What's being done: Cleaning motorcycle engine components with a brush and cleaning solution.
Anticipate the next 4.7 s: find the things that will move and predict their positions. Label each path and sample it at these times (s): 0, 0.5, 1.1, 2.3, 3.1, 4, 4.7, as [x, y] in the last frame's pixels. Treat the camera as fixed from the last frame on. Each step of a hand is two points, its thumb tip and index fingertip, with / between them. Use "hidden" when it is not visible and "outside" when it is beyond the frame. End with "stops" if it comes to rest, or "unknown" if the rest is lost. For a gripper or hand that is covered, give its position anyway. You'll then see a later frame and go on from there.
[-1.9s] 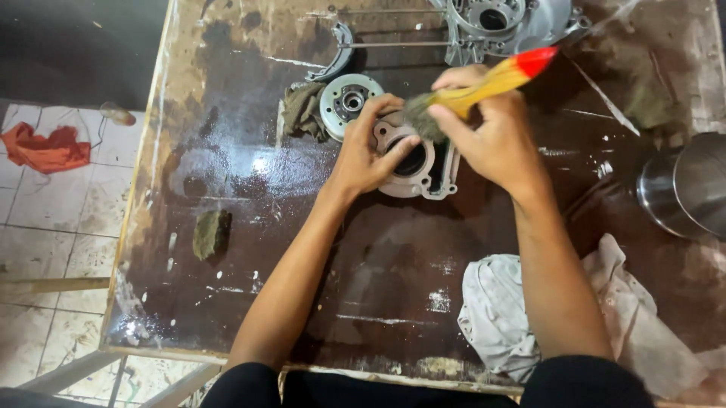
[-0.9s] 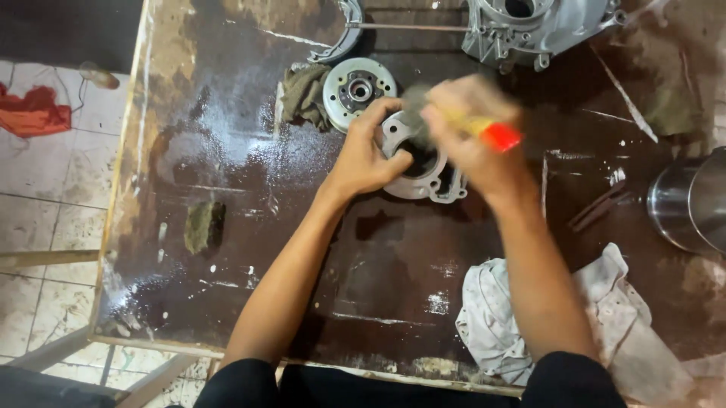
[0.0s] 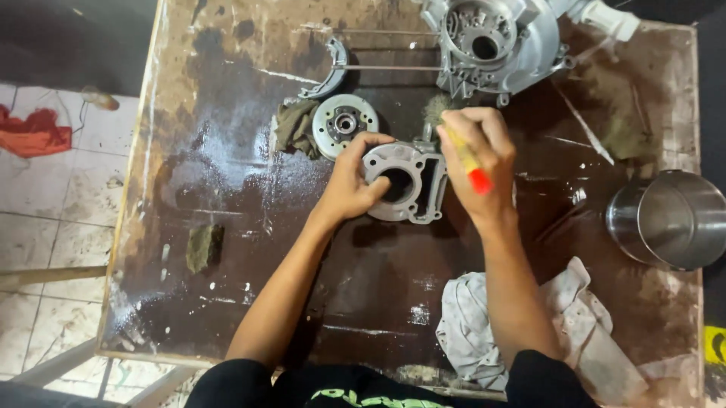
yellow paintbrush with red tip: [461, 150] [458, 152] [473, 167] [445, 185] [481, 155] [481, 180] [460, 162]
finned metal engine cylinder block: [405, 184] [404, 188] [409, 181] [404, 176] [413, 172] [429, 164] [422, 166]
left hand: [382, 178]/[388, 141] [386, 184]/[390, 143] [388, 172]/[395, 135] [386, 168]/[397, 133] [399, 157]/[403, 126] [412, 152]/[423, 120] [412, 167]/[414, 123]
right hand: [441, 130]/[447, 113] [429, 146]/[433, 132] [441, 166]/[446, 150] [417, 200]/[418, 188] [435, 155]/[443, 141] [440, 191]/[442, 178] [438, 143]/[447, 136]

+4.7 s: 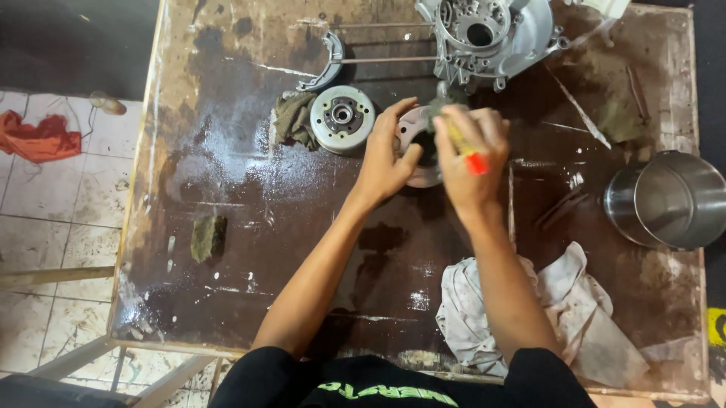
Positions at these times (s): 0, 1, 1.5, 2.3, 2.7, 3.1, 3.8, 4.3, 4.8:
yellow paintbrush with red tip: [459, 138] [514, 135] [459, 162] [476, 144] [483, 135] [506, 115] [525, 106] [508, 114] [547, 110]
finned metal engine cylinder block: [422, 145] [414, 130] [407, 131] [418, 129] [414, 135] [411, 131] [399, 120] [401, 123] [406, 121]
round metal flywheel: [341, 117] [341, 117] [350, 122] [303, 127] stops
left hand: [412, 147]/[413, 102] [408, 183]/[372, 120] [371, 146]/[365, 91] [427, 179]/[416, 74] [408, 180]/[429, 92] [391, 183]/[415, 118] [386, 163]/[395, 129] [430, 173]/[409, 133] [430, 163]/[404, 138]
right hand: [438, 120]/[446, 112] [462, 117]/[469, 109] [426, 140]/[430, 120] [441, 129]/[446, 122] [444, 121]/[451, 115] [461, 103]/[468, 103] [471, 98]/[482, 97] [462, 98]/[468, 102] [493, 98]/[508, 105]

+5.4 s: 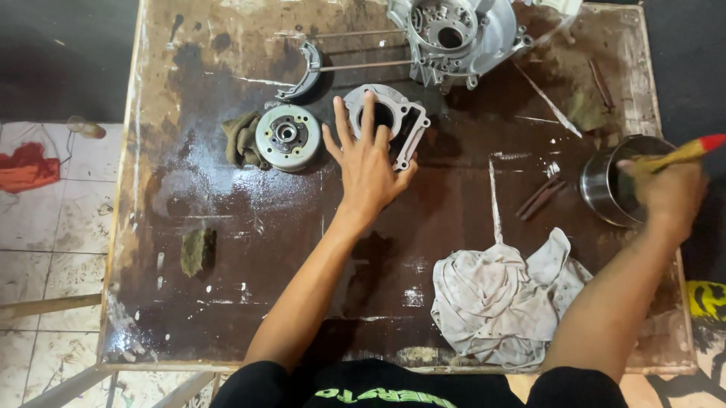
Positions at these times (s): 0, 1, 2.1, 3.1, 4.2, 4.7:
yellow paintbrush with red tip: [674, 156] [692, 171] [660, 107] [407, 122] [505, 116] [498, 117]
finned metal engine cylinder block: [386, 122] [385, 121] [379, 117] [376, 121] [368, 110] [388, 112]
left hand: [411, 162]/[385, 141] [406, 181]/[394, 120] [406, 164]/[374, 122] [402, 170]/[377, 134] [365, 126]/[342, 101] [367, 117]/[368, 124]
right hand: [619, 175]/[645, 175] [666, 166]/[674, 168] [639, 107]/[671, 82] [377, 141]/[395, 137] [471, 113]/[469, 102] [465, 115]/[462, 105]

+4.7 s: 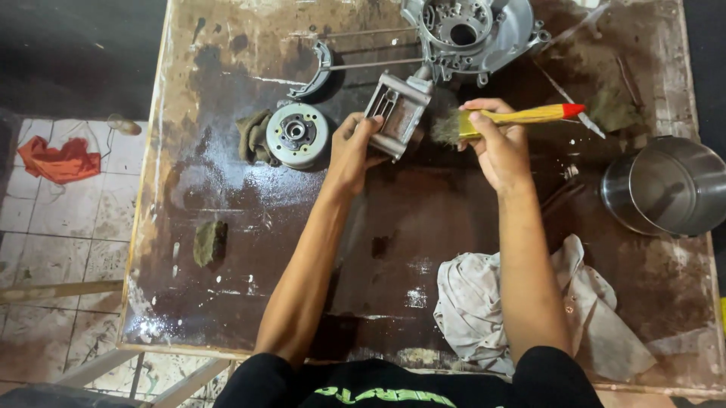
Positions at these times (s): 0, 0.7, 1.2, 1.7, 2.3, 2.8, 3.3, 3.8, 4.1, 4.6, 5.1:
yellow paintbrush with red tip: [510, 118] [490, 126] [472, 133] [430, 95] [433, 111] [430, 104] [421, 107] [411, 120] [445, 105] [443, 104] [414, 117]
finned metal engine cylinder block: [397, 113] [390, 108] [388, 108] [384, 113] [378, 124] [383, 118] [380, 114] [382, 121] stops
left hand: [376, 118]/[377, 125] [406, 136]/[362, 92] [398, 141]/[368, 106] [398, 151]/[362, 100] [393, 167]/[361, 105] [394, 160]/[368, 97] [391, 159]/[366, 96] [391, 167]/[367, 101] stops
right hand: [475, 116]/[472, 106] [452, 122]/[451, 102] [421, 123]/[428, 109] [389, 117]/[396, 108] [401, 102]/[405, 90] [404, 93]/[408, 84] [380, 117]/[388, 114] [385, 114]/[401, 112] [412, 97]/[422, 95] [398, 109]/[406, 112] [374, 131]/[383, 127]

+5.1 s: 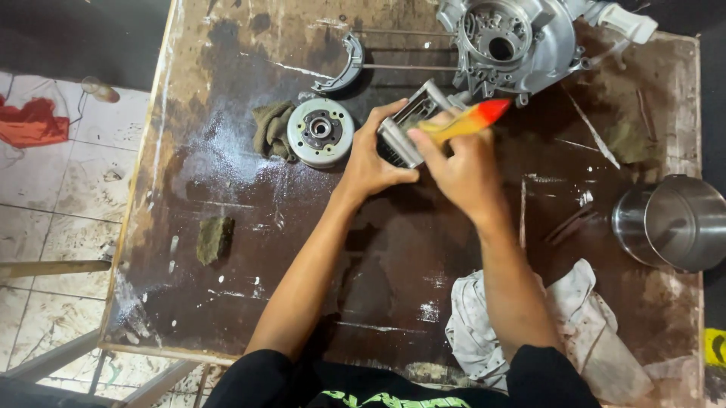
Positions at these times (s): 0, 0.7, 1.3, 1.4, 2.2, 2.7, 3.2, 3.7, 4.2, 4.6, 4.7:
yellow paintbrush with red tip: [458, 125] [489, 111] [482, 111] [506, 101] [492, 107] [507, 101] [503, 103] [490, 106] [488, 111] [551, 105] [505, 109]
right hand: [414, 134]/[423, 131] [444, 104]/[451, 112] [430, 123]/[435, 123] [459, 95]/[464, 102] [438, 117]/[444, 115] [462, 97]/[467, 99] [461, 96]/[466, 100] [450, 101]/[458, 105] [442, 110]/[448, 116] [487, 93]/[489, 102] [454, 107]/[454, 119]

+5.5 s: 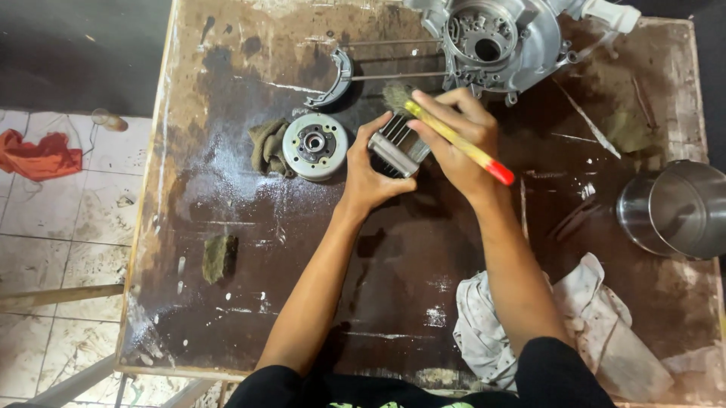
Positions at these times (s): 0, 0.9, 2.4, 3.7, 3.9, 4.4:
yellow paintbrush with red tip: [451, 135] [526, 95] [544, 92] [534, 90] [507, 96] [499, 102]
finned metal engine cylinder block: [402, 143] [407, 137] [408, 141] [398, 133] [391, 126] [397, 133]
left hand: [418, 181]/[386, 113] [412, 181]/[386, 114] [406, 187]/[387, 119] [393, 135]/[368, 112] [396, 134]/[361, 113] [399, 143]/[364, 114]
right hand: [410, 123]/[417, 92] [483, 97]/[486, 96] [496, 82]/[488, 80] [474, 101]/[470, 102] [455, 116]/[453, 116] [448, 118]/[447, 117]

